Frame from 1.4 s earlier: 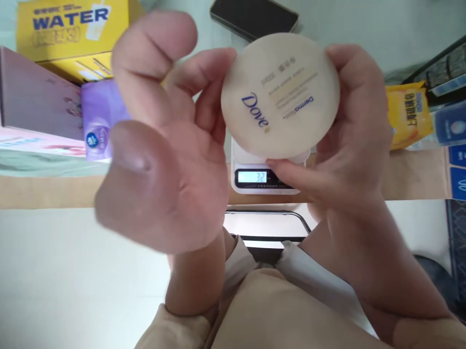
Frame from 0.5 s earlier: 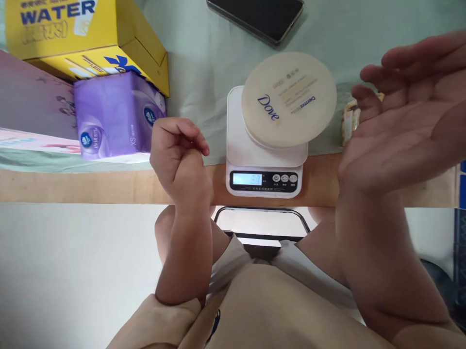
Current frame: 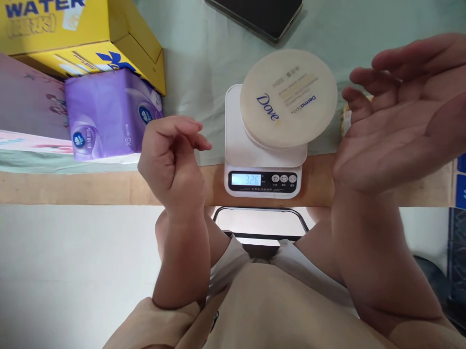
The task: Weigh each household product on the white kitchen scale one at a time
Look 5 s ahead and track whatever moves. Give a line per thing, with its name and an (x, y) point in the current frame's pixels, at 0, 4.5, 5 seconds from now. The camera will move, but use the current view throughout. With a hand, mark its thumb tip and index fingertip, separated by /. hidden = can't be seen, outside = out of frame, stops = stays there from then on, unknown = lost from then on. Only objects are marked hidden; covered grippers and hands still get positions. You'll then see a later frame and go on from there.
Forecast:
purple tissue pack: (111, 114) hidden (273, 98)

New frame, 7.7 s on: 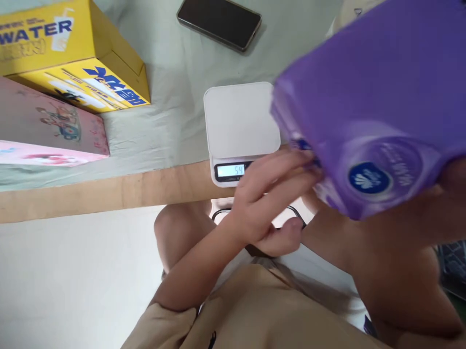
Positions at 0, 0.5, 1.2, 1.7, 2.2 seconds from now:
purple tissue pack: (375, 111) (410, 203) (375, 153) (370, 156) (370, 156)
left hand: (308, 224)/(329, 196) (356, 237)/(359, 197) (342, 210)/(354, 166) (347, 211)/(356, 175) (134, 142)/(161, 139)

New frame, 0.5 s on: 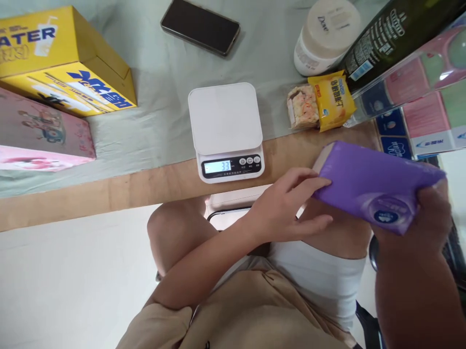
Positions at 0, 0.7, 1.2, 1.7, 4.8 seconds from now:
purple tissue pack: (377, 186) (345, 144) stops
left hand: (332, 220)/(332, 184) (320, 197)/(326, 155) (319, 195)/(324, 161) (114, 135)/(142, 134) (85, 124)/(104, 129)
right hand: (413, 188)/(408, 175) (330, 175)/(374, 139) (353, 189)/(416, 163) unknown

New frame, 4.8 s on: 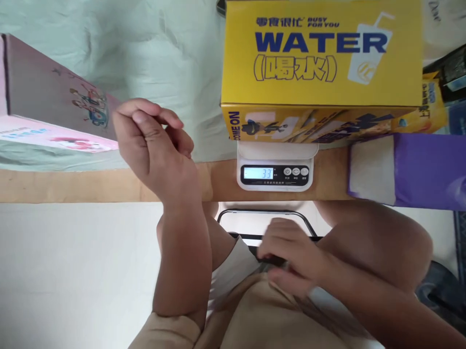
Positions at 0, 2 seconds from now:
yellow WATER box: (320, 73) (270, 48)
left hand: (141, 110)/(161, 118) (22, 114)/(158, 46)

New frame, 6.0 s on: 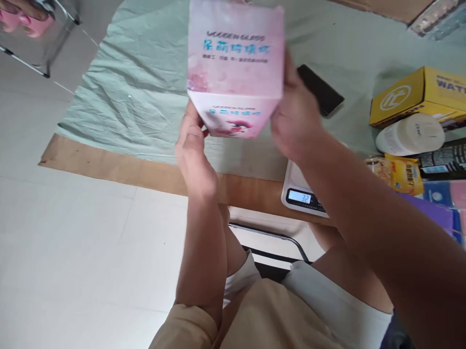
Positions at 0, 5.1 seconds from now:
purple tissue pack: (431, 213) (416, 215)
pink glass-cup box: (236, 68) (400, 127)
left hand: (196, 122)/(215, 98) (414, 262)/(405, 210)
right hand: (258, 98)/(255, 34) (439, 258)/(461, 242)

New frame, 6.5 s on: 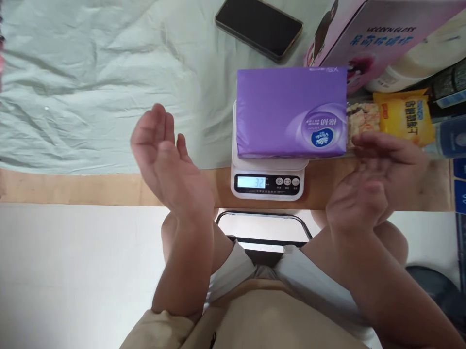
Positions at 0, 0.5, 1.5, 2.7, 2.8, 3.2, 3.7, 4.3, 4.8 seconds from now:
purple tissue pack: (291, 112) (291, 112) (243, 119) (154, 173) stops
yellow soap packet: (403, 118) (403, 118) (403, 118) (403, 118) (403, 118) (403, 118) (448, 127) outside outside
left hand: (160, 142)/(157, 116) (187, 141)/(187, 158) (125, 148)/(169, 112) unknown
right hand: (366, 181)/(374, 139) (369, 184)/(365, 155) (278, 220)/(279, 138) (357, 205)/(362, 181) (392, 185)/(416, 153) (363, 165)/(382, 134) (361, 177)/(375, 154) (388, 190)/(399, 180) (397, 207)/(418, 170)

